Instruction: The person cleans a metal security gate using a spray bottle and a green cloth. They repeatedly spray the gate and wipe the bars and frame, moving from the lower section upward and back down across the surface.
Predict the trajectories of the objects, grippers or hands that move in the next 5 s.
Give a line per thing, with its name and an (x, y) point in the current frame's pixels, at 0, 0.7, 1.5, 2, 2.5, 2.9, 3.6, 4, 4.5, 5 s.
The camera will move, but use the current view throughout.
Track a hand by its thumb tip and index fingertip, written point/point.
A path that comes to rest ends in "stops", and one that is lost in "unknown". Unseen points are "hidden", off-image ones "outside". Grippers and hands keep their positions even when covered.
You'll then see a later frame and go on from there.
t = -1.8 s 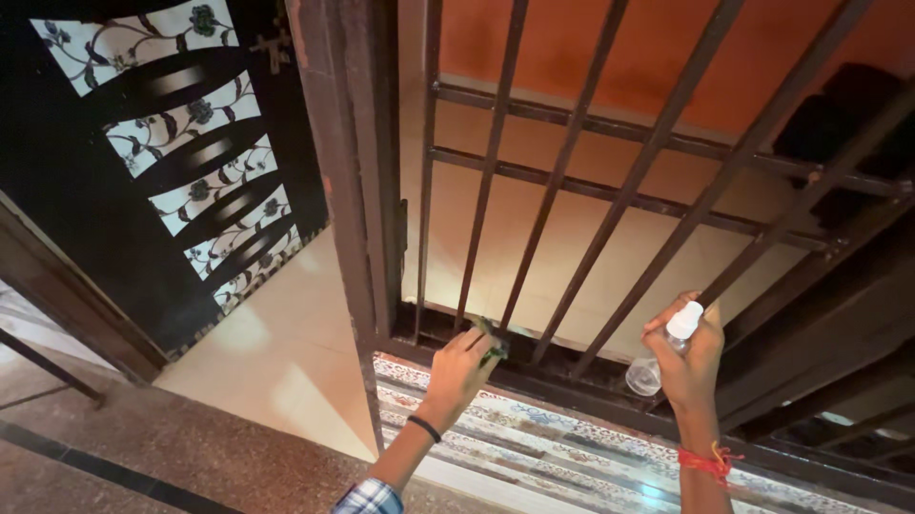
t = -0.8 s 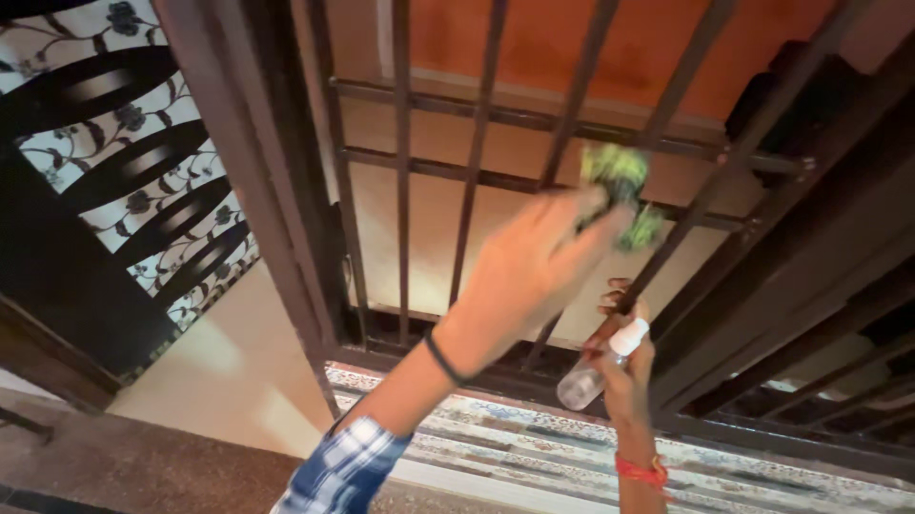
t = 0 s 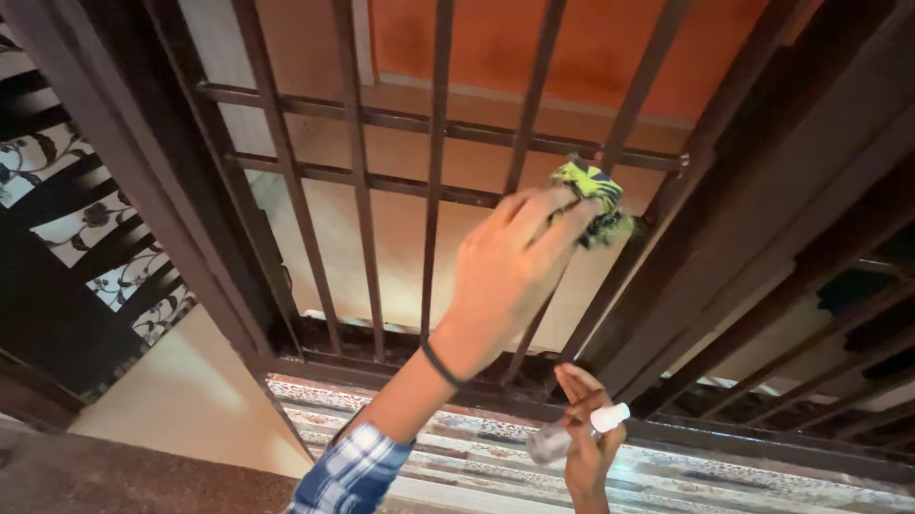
green patterned cloth: (592, 201) (614, 274) (585, 231) (544, 333) (486, 365) (461, 211) (387, 199) (396, 360) (345, 225) (286, 244)
clear spray bottle: (573, 433) (585, 468) (600, 474) (599, 458) (565, 452) (564, 371) (548, 362) (545, 364) (550, 370) (551, 370)
left hand: (548, 263)/(577, 222) (588, 315)/(605, 284) (555, 256)/(583, 216) (524, 345)/(547, 323) (470, 374)/(490, 357) (453, 239)/(459, 210) (374, 229)/(372, 208) (392, 363)/(403, 342) (339, 235)/(326, 215) (289, 256)/(272, 226)
right hand: (571, 418)/(574, 413) (582, 444)/(583, 442) (594, 458)/(596, 450) (595, 439)/(597, 428) (560, 434)/(568, 417) (560, 362)/(563, 326) (545, 356)/(543, 344) stops

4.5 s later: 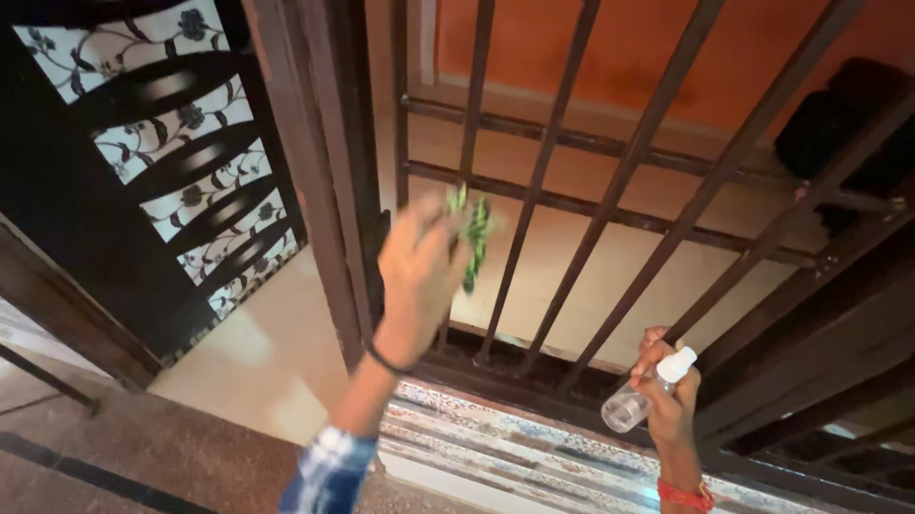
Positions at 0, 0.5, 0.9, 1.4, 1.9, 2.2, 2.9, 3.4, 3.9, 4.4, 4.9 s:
green patterned cloth: (470, 233) (403, 245) (412, 231) (406, 332) (465, 212) (460, 228) (435, 363) (541, 180) (505, 327) (578, 286) (558, 337)
left hand: (460, 242)/(456, 222) (404, 256)/(394, 227) (415, 223)/(417, 224) (409, 325)/(405, 317) (452, 210)/(450, 192) (478, 221)/(453, 214) (437, 343)/(442, 331) (544, 215)/(572, 175) (500, 337)/(516, 317) (554, 315)/(565, 294) (544, 358)/(569, 330)

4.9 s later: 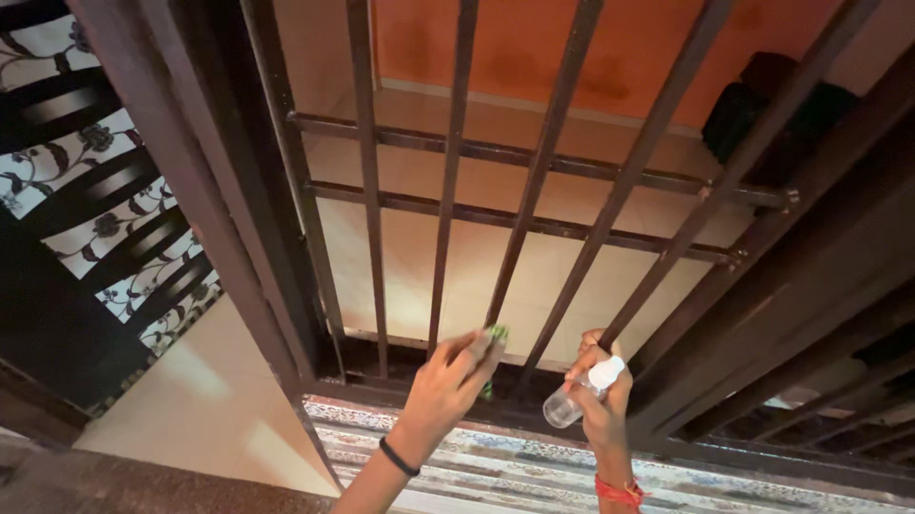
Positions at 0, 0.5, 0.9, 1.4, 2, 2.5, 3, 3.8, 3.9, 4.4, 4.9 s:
green patterned cloth: (492, 347) (489, 405) (601, 260) (511, 393) (607, 365) (702, 353) (594, 425) (470, 415) (515, 419) (506, 421) (545, 421)
clear spray bottle: (582, 394) (581, 401) (586, 403) (575, 389) (599, 472) (623, 497) (642, 501) (608, 504) (608, 491) (614, 472) (614, 496)
left hand: (480, 369)/(501, 339) (476, 436)/(498, 411) (581, 275)/(613, 244) (499, 418)/(520, 400) (564, 380)/(586, 355) (660, 341)/(699, 319) (589, 429)/(595, 411) (459, 428)/(465, 409) (503, 435)/(512, 414) (497, 433)/(499, 409) (537, 437)/(543, 414)
right hand: (575, 389)/(579, 382) (582, 393)/(580, 378) (583, 395)/(584, 358) (566, 386)/(568, 360) (581, 463)/(582, 435) (613, 483)/(622, 444) (629, 484)/(645, 442) (595, 483)/(615, 444) (595, 476)/(615, 442) (600, 465)/(617, 435) (602, 471)/(621, 437)

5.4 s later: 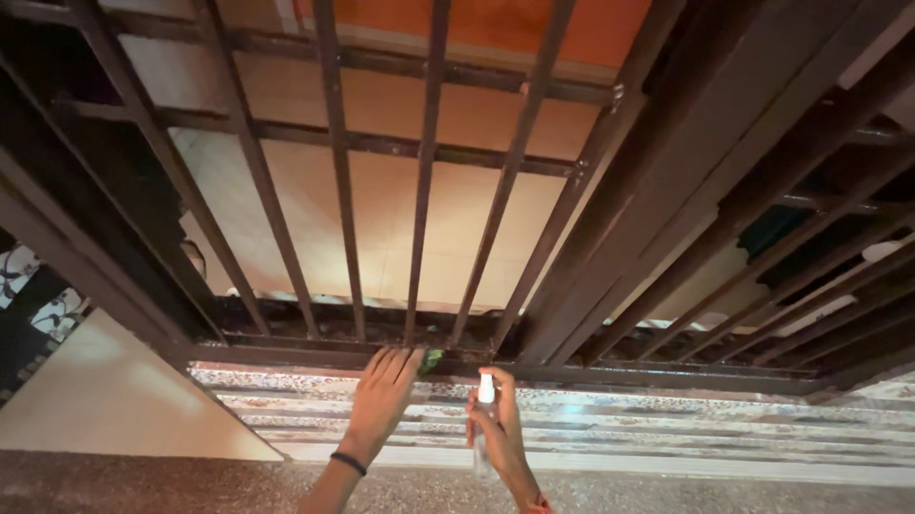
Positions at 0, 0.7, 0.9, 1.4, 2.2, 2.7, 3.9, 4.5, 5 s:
green patterned cloth: (430, 360) (457, 364) (372, 358) (358, 354) (457, 350) (501, 358) (401, 383) (365, 350) (251, 351)
clear spray bottle: (485, 424) (490, 427) (489, 437) (483, 429) (477, 448) (537, 458) (567, 469) (491, 464) (467, 453)
left hand: (414, 381)/(423, 349) (442, 388)/(456, 369) (370, 376)/(378, 359) (345, 373)/(351, 358) (472, 370)/(478, 356) (504, 387)/(513, 366) (413, 404)/(409, 395) (399, 363)/(402, 338) (247, 365)/(261, 347)
right hand: (471, 407)/(481, 373) (498, 380)/(481, 393) (500, 380)/(486, 403) (496, 387)/(485, 404) (492, 401)/(481, 423) (549, 414)/(538, 437) (570, 433)/(562, 453) (491, 432)/(487, 454) (471, 417)/(468, 438)

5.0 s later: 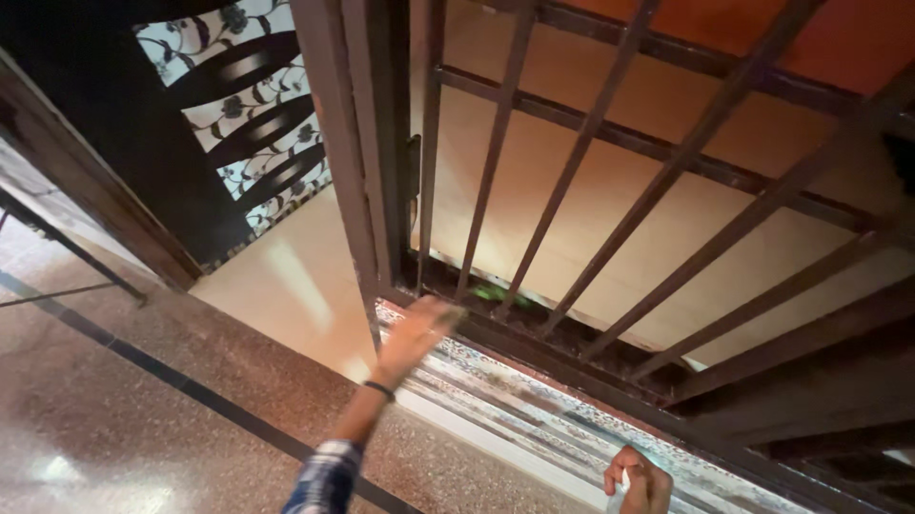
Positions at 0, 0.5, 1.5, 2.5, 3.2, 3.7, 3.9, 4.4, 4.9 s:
green patterned cloth: (452, 314) (564, 378) (457, 325) (517, 333) (561, 318) (589, 365) (606, 353) (604, 356) (624, 376)
clear spray bottle: (618, 494) (575, 472) (580, 456) (592, 432) (628, 432) (635, 445) (636, 447) (643, 454) (664, 465)
left hand: (446, 326)/(460, 314) (558, 412)/(577, 403) (483, 354)/(484, 338) (528, 366)/(538, 340) (567, 361)/(569, 326) (601, 400)/(615, 368) (614, 391)/(618, 366) (599, 393)/(612, 363) (643, 413)/(648, 383)
right hand: (633, 460)/(620, 478) (587, 435)/(573, 450) (595, 421)/(579, 439) (604, 394)/(590, 391) (618, 400)/(639, 371) (618, 427)/(660, 384) (621, 430)/(662, 385) (627, 430)/(660, 385) (655, 443)/(665, 422)

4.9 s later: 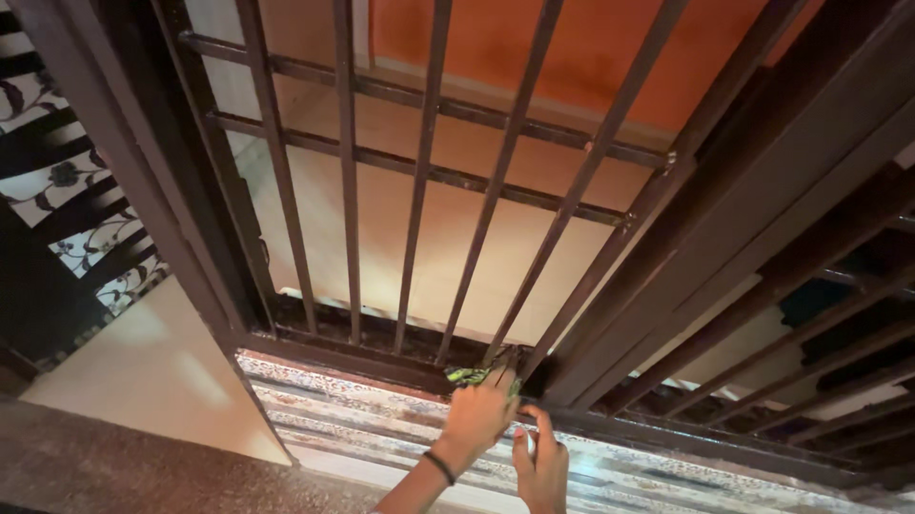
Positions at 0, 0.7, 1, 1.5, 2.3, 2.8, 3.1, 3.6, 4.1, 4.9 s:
green patterned cloth: (486, 374) (358, 357) (377, 352) (390, 329) (340, 330) (356, 322) (326, 340) (305, 326) (284, 347) (370, 334)
clear spray bottle: (529, 448) (483, 415) (489, 414) (495, 416) (498, 421) (493, 413) (498, 423) (417, 405) stops
left hand: (507, 404)/(507, 375) (338, 360)/(342, 333) (363, 345)/(361, 319) (397, 357)/(397, 328) (336, 341)/(332, 319) (363, 345)/(358, 311) (296, 379)/(308, 342) (302, 348)/(301, 313) (284, 349)/(292, 324) (377, 362)/(386, 330)
right hand: (518, 429)/(526, 408) (468, 400)/(507, 354) (477, 401)/(510, 358) (482, 402)/(517, 363) (486, 405)/(524, 368) (479, 401)/(525, 367) (479, 410)/(501, 367) (406, 393)/(443, 341) stops

